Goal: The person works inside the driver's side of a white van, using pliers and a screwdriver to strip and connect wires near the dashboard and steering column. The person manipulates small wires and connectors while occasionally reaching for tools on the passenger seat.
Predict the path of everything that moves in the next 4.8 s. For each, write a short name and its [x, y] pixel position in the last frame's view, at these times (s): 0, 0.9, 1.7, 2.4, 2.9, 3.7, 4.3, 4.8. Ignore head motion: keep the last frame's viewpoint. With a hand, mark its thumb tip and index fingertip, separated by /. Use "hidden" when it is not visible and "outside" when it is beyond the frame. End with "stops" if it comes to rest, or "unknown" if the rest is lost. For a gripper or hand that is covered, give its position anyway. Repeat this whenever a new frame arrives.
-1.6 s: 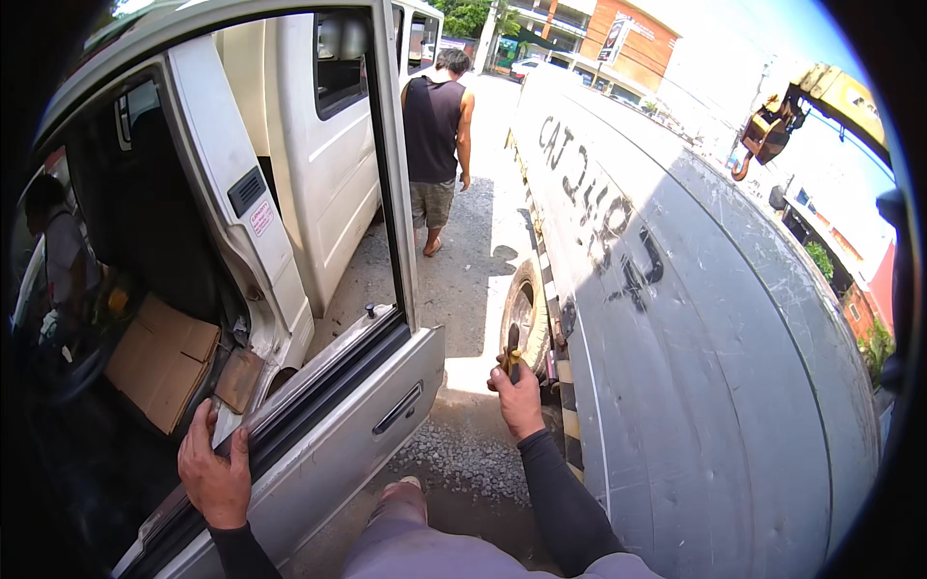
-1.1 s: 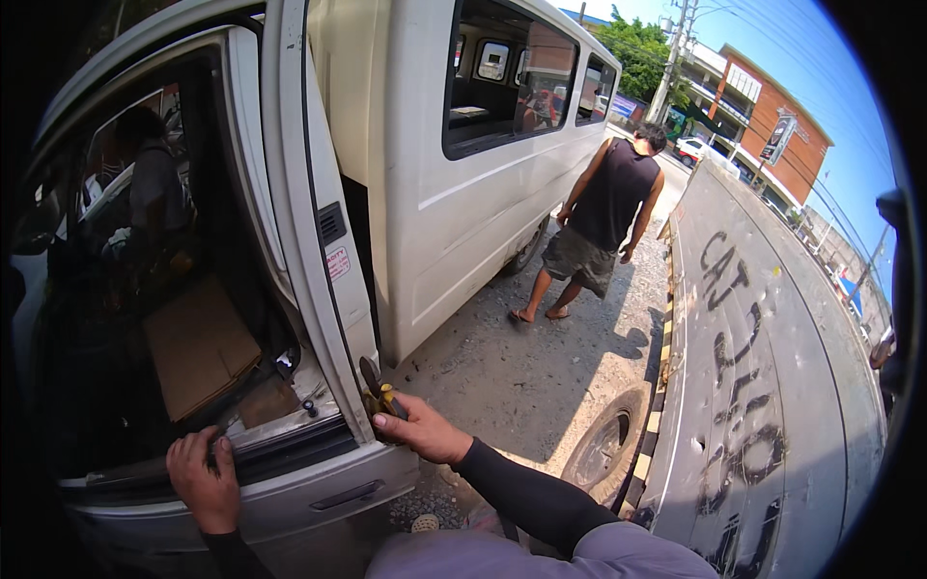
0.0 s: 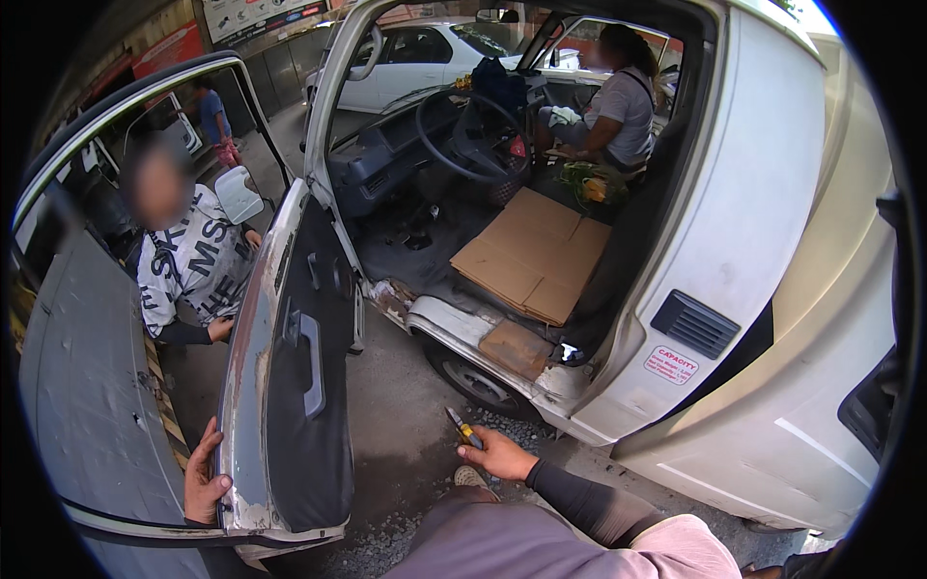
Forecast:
white van door: [258, 340] [267, 308] stops
yellow-handled pliers: [465, 430] [487, 255] [486, 254] [439, 243] [417, 251] [403, 248] [402, 243] [413, 241]
left hand: [229, 481]/[222, 433] [380, 389]/[377, 389] [402, 242]/[400, 242] [393, 251]/[389, 246] [394, 258]/[390, 253] [391, 261]/[388, 251] [391, 246]/[390, 245] [388, 242]/[391, 246]
right hand: [459, 446]/[467, 436] [487, 262]/[493, 250] [487, 261]/[491, 245] [438, 251]/[448, 242] [417, 256]/[424, 257] [409, 253]/[417, 251] [404, 247]/[416, 249] [416, 245]/[425, 246]

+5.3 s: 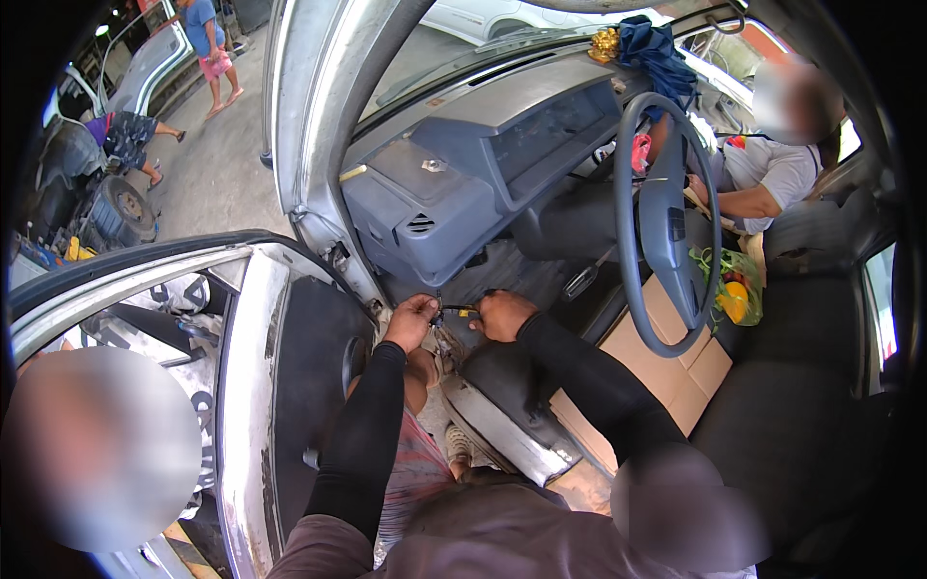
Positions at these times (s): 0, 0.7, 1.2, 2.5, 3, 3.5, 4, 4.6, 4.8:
yellow-handled pliers: [465, 313] [463, 312] [482, 333] [478, 319] [499, 306] [486, 282] [480, 281] [501, 337] [495, 344]
small connector with wires: [436, 316] [436, 318] [450, 318] [458, 317] [464, 305] [462, 301] [460, 297] [442, 292] [440, 288]
left hand: [435, 300]/[438, 305] [439, 302]/[439, 300] [440, 304]/[448, 297] [458, 296]/[458, 302] [463, 288]/[467, 292] [464, 296]/[464, 299] [458, 302]/[460, 293] [444, 294]/[445, 290] [443, 292]/[442, 292]
right hand: [475, 325]/[485, 316] [473, 322]/[484, 313] [482, 345]/[492, 341] [484, 330]/[499, 326] [484, 316]/[485, 322] [476, 297]/[477, 298] [471, 298]/[474, 300] [494, 352]/[501, 354] [489, 358]/[496, 360]

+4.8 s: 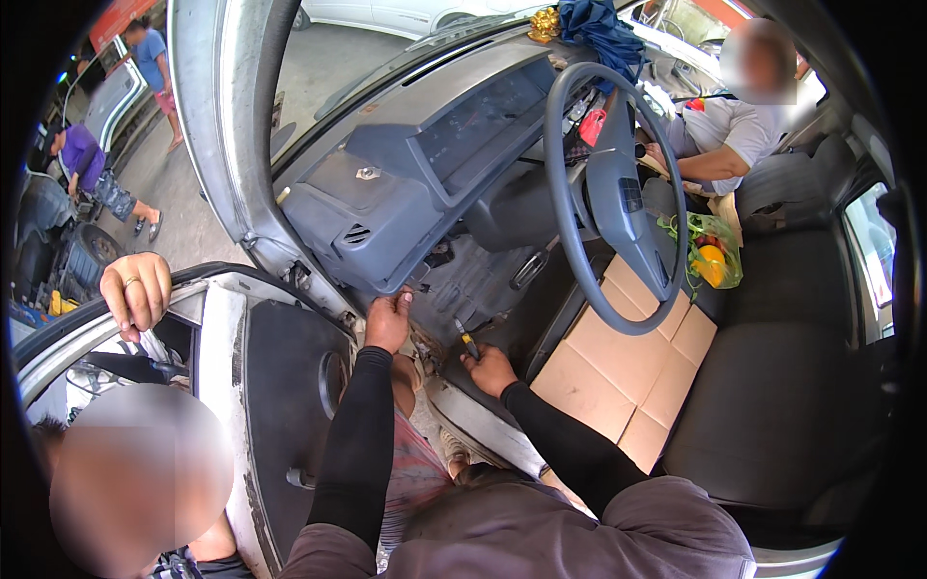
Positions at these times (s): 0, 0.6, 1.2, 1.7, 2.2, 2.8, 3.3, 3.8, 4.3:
yellow-handled pliers: [468, 340] [455, 309] [439, 309] [448, 304] [437, 307] [455, 298] [447, 314] [443, 310] [438, 308]
small connector with wires: [404, 292] [408, 290] [414, 289] [425, 290] [414, 297] [407, 302] [417, 295] stops
left hand: [407, 296]/[406, 296] [407, 290]/[408, 290] [413, 290]/[412, 289] [428, 295]/[423, 291] [425, 306]/[412, 307] [425, 308]/[401, 310] [412, 301]/[411, 297] [418, 301]/[415, 301] [422, 304]/[418, 306]
right hand: [463, 355]/[472, 356] [454, 326]/[462, 322] [439, 326]/[447, 320] [446, 320]/[457, 314] [438, 322]/[452, 318] [442, 313]/[452, 323] [452, 332]/[458, 321] [441, 326]/[451, 315] [439, 326]/[455, 318]

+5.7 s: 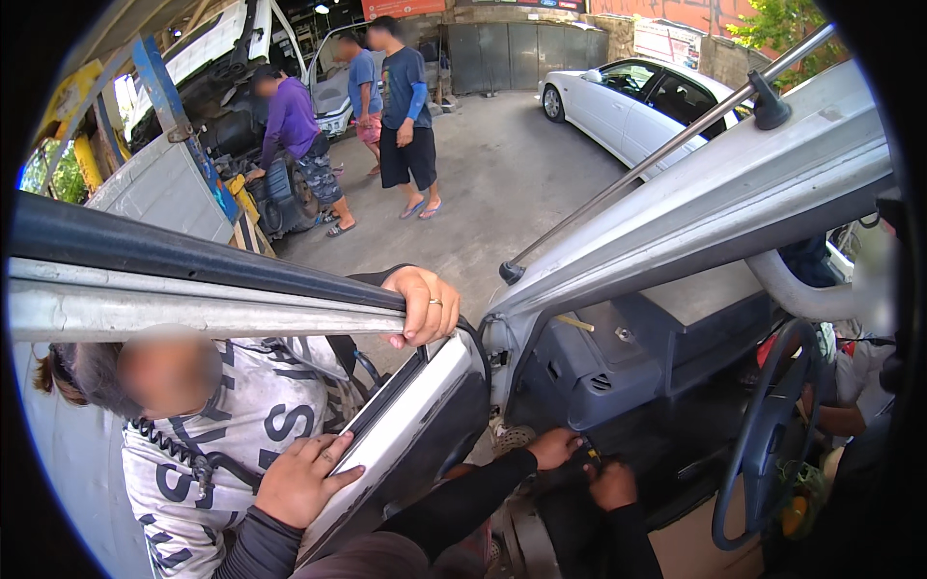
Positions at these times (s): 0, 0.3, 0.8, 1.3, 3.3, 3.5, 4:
left hand: [580, 441]/[576, 443] [582, 444]/[575, 435] [567, 440]/[558, 437] [573, 448]/[563, 442] stops
right hand: [586, 467]/[599, 464] [582, 460]/[594, 463] [584, 452]/[587, 467] [578, 477]/[589, 481] [576, 469]/[578, 477] [577, 467]/[590, 468] [580, 463]/[583, 472]

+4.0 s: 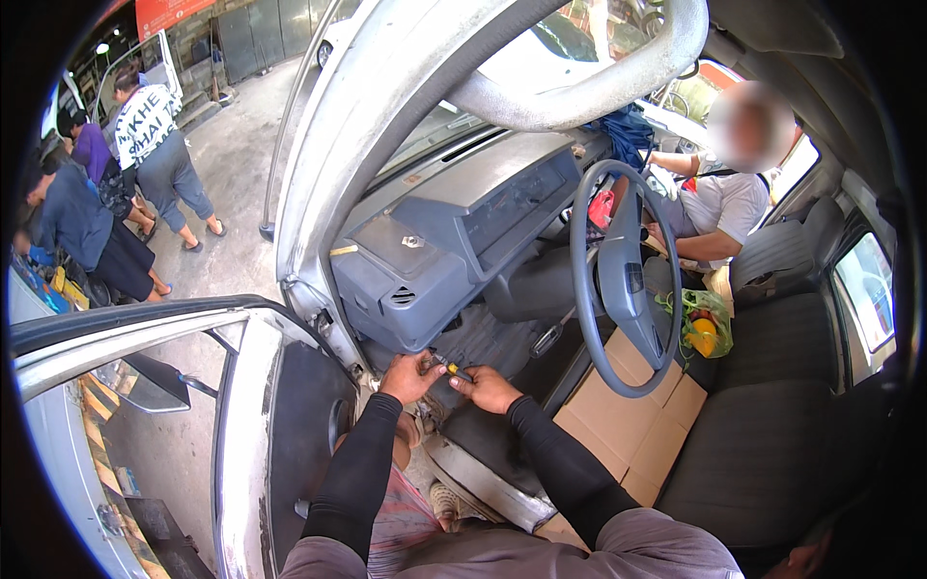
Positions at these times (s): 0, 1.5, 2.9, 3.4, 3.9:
yellow-handled pliers: [453, 371] [588, 408] stops
left hand: [443, 369]/[428, 363] [423, 359]/[431, 349] [422, 355]/[424, 354] [417, 357]/[415, 355] [425, 359]/[423, 359]
right hand: [450, 379]/[461, 386] [474, 387]/[474, 380] [432, 361]/[428, 356] stops

